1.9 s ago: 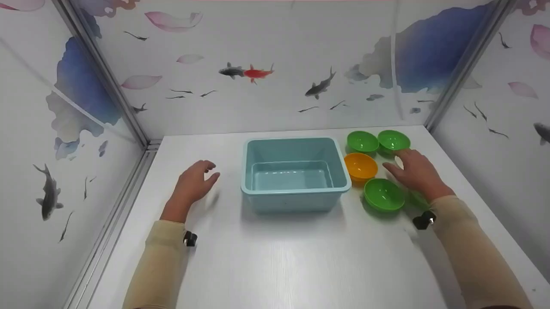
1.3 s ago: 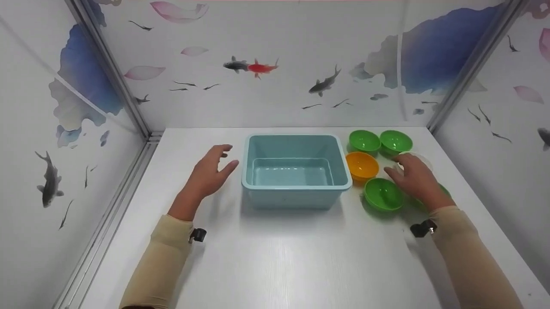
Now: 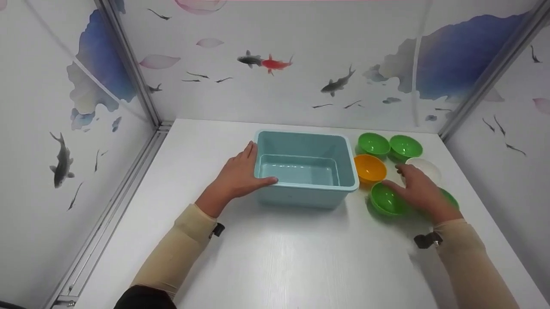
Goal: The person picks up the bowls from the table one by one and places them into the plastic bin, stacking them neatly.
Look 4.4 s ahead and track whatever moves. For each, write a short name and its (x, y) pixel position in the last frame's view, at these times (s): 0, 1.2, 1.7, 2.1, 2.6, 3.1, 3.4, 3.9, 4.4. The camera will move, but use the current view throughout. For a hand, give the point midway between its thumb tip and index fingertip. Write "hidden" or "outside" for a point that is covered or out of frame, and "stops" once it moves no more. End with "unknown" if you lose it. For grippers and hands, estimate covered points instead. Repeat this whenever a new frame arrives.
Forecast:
green plastic bowl: (388, 199) (385, 198) (385, 198) (388, 190) (386, 176) (374, 160) (361, 153) (337, 144) (314, 142)
right hand: (390, 175) (380, 197) (379, 197) (382, 189) (380, 174) (370, 160) (356, 154) (331, 146) (311, 144)

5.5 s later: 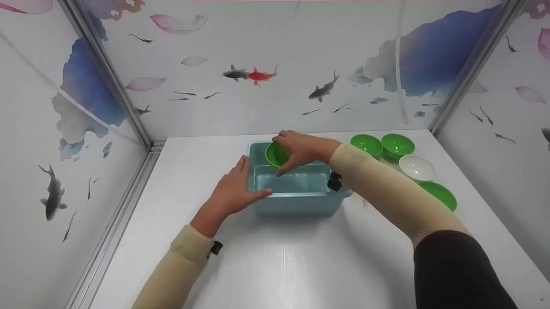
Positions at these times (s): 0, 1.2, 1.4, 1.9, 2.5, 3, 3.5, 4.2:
green plastic bowl: (279, 155) (267, 173) (268, 176) stops
right hand: (278, 159) (267, 177) (268, 180) (269, 184) (269, 184) (276, 174) (310, 151) (370, 149)

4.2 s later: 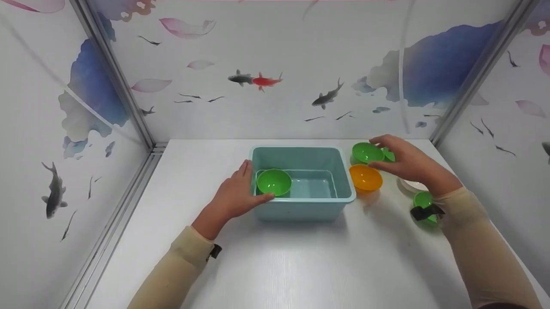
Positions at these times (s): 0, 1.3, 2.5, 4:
green plastic bowl: (429, 209) (429, 209) (431, 206) (430, 191)
right hand: (372, 157) (433, 177) (433, 204) (427, 191)

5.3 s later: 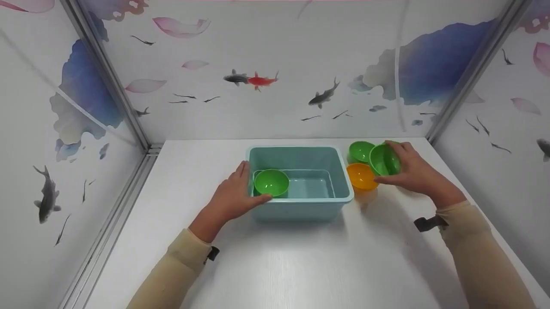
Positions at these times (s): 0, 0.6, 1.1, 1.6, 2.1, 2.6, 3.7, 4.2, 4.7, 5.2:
green plastic bowl: (386, 160) (358, 152) (335, 151) (310, 154) (292, 155) (281, 157) (269, 167) (266, 176) (267, 181) (267, 182)
right hand: (381, 162) (355, 154) (331, 155) (308, 158) (291, 159) (280, 161) (270, 171) (268, 179) (268, 184) (272, 187)

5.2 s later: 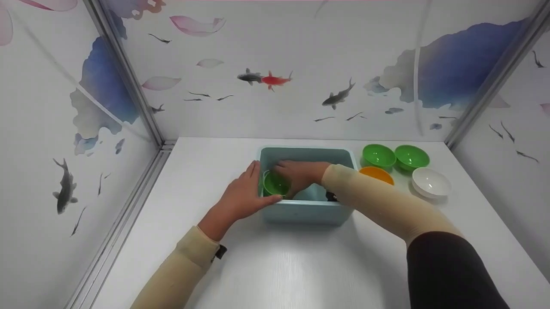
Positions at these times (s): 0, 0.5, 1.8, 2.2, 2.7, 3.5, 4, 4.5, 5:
right hand: (282, 188) (281, 184) (337, 153) (373, 152) (414, 161) (435, 171) (431, 178) (429, 179) (426, 180)

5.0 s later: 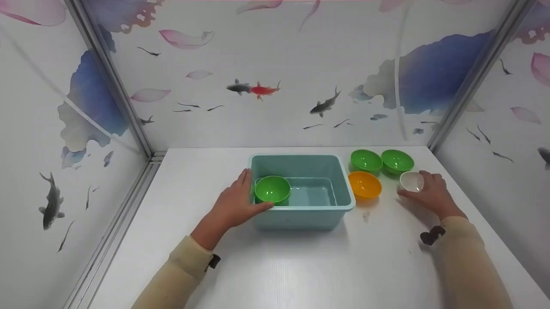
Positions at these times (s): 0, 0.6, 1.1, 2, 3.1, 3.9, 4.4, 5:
white bowl: (413, 184) (404, 174) (388, 162) (343, 155) (302, 158) (287, 162) (276, 172) (271, 183)
right hand: (411, 183) (400, 174) (384, 162) (339, 157) (299, 162) (286, 165) (276, 176) (270, 187)

